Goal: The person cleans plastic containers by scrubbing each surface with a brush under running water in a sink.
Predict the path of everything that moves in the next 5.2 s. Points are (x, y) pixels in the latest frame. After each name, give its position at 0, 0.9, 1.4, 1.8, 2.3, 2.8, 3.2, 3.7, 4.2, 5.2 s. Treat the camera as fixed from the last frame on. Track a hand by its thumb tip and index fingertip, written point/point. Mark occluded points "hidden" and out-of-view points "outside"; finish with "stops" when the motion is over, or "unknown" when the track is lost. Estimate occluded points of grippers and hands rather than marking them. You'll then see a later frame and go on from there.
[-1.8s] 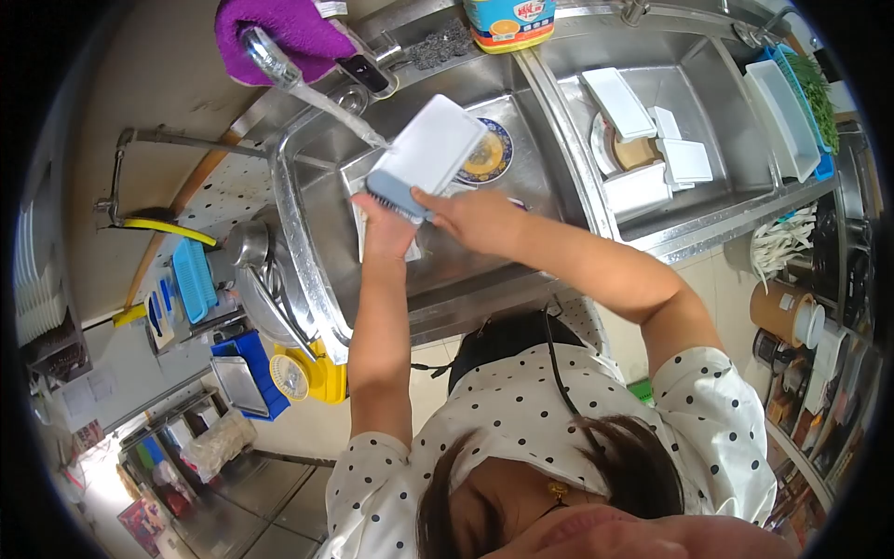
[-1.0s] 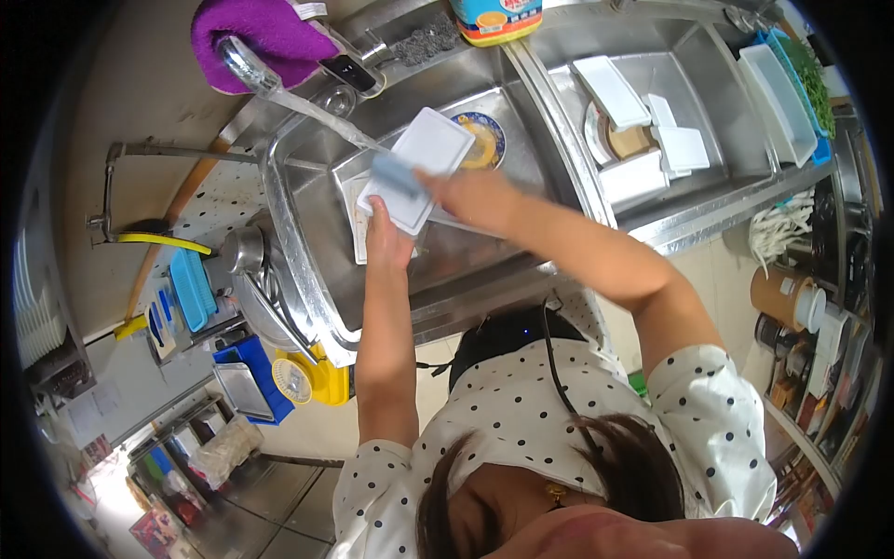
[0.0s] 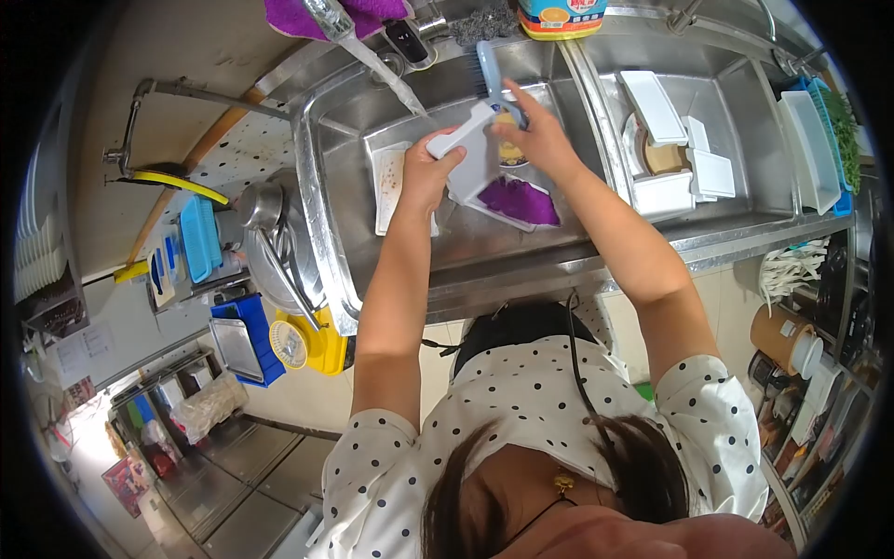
blue scrub brush: (499, 92) (492, 106) (469, 96) (470, 103) (492, 95) (454, 149) (499, 109) (457, 105) (509, 115) (507, 131)
white rectangular plastic container: (468, 145) (465, 146) (475, 159) (453, 119) (473, 127) (462, 130) (443, 141) (445, 145) (466, 146) (461, 116)
left hand: (464, 149)/(458, 124) (435, 151)/(427, 126) (436, 187)/(430, 145) (438, 155)/(434, 124) (440, 169)/(441, 136) (427, 174)/(420, 146) (410, 187)/(408, 159) (406, 164)/(443, 168) (422, 166)/(450, 147) (413, 143)/(428, 129)
right hand: (501, 124)/(506, 81) (508, 143)/(499, 111) (499, 143)/(477, 91) (493, 138)/(479, 103) (520, 134)/(504, 105) (484, 169)/(463, 143) (506, 139)/(503, 114) (470, 150)/(467, 98) (519, 139)/(511, 121) (531, 153)/(518, 139)

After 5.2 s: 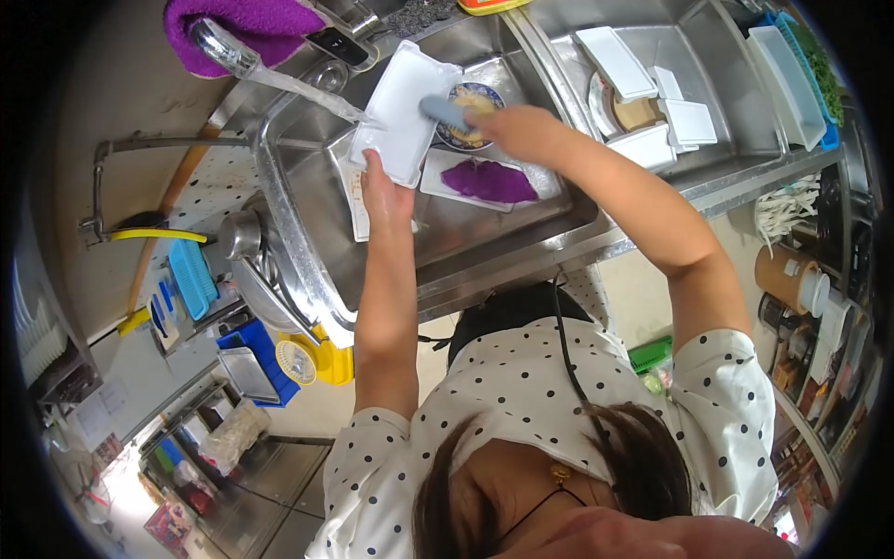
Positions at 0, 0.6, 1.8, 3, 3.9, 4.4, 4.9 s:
blue scrub brush: (458, 117) (454, 125) (529, 80) (646, 96) (432, 130) (432, 133) (447, 147)
white rectangular plastic container: (404, 113) (403, 117) (444, 113) (651, 148) (699, 136) stops
stained white rectangular plastic container: (362, 197) (362, 197) (362, 197) (355, 164) (416, 148) (439, 118) (431, 100)
left hand: (365, 149)/(380, 131) (376, 152)/(383, 143) (400, 141)/(412, 136) (357, 196)/(357, 192) (404, 181)/(399, 146) (414, 154)/(412, 123) (407, 141)/(407, 111)
right hand: (487, 135)/(472, 123) (478, 151)/(464, 134) (492, 68)/(501, 42) (640, 122)/(659, 89) (455, 149)/(431, 136) (457, 151)/(437, 132) (473, 163)/(449, 144)

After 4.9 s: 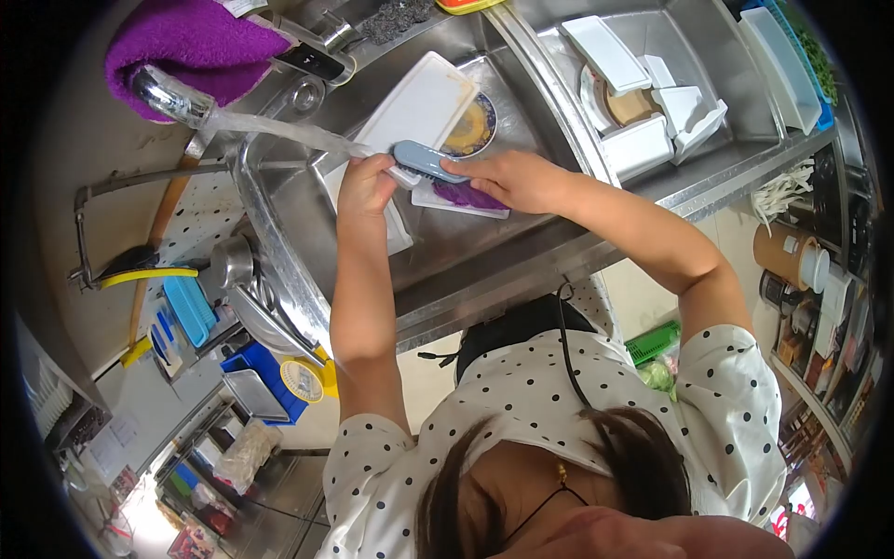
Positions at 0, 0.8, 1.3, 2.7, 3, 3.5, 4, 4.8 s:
blue scrub brush: (439, 166) (418, 154) (435, 132) (443, 123) (442, 130) (422, 195) (399, 143) (447, 146)
stained white rectangular plastic container: (416, 116) (434, 129) (414, 133) (418, 152) (390, 161) (375, 170) (400, 169) (408, 137)
left hand: (395, 159)/(391, 126) (409, 170)/(407, 140) (420, 169)/(418, 147) (407, 201)/(384, 164) (385, 211)/(365, 180) (376, 216)/(359, 188) (394, 221)/(373, 188) (394, 204)/(370, 164)
right hand: (468, 182)/(440, 163) (454, 169)/(427, 157) (469, 152)/(441, 134) (426, 141)/(418, 118) (431, 130)/(421, 104) (428, 198)/(411, 177) (427, 169)/(401, 141) (458, 153)/(443, 134)

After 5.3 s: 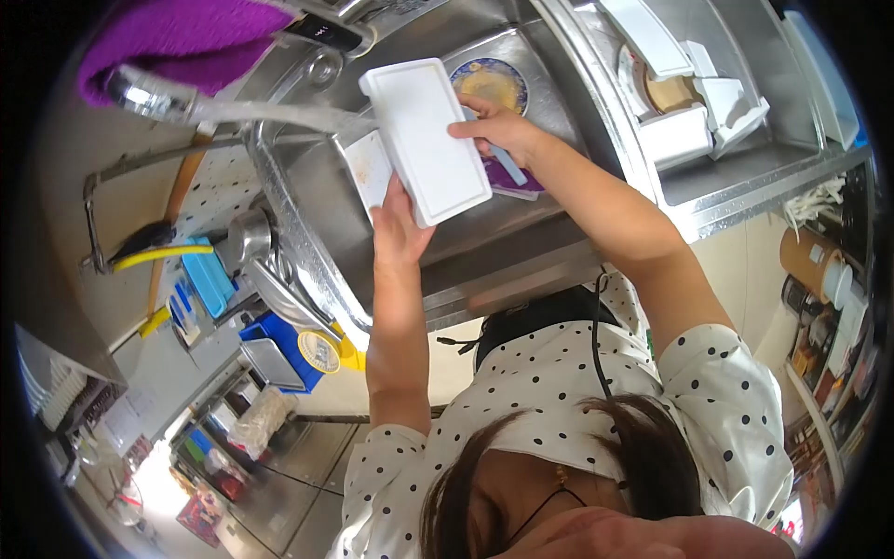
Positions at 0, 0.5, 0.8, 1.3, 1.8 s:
blue scrub brush: (493, 145) (448, 125) (446, 114) (437, 141) (419, 108)
stained white rectangular plastic container: (426, 140) (448, 145) (439, 145) (432, 147) (442, 150)
left hand: (402, 204)/(421, 147) (449, 168)/(441, 118) (442, 175)/(447, 123) (431, 179)/(432, 121) (447, 179)/(426, 119)
right hand: (448, 128)/(443, 104) (485, 154)/(455, 128) (489, 142)/(454, 115) (476, 166)/(448, 135) (445, 141)/(426, 108)

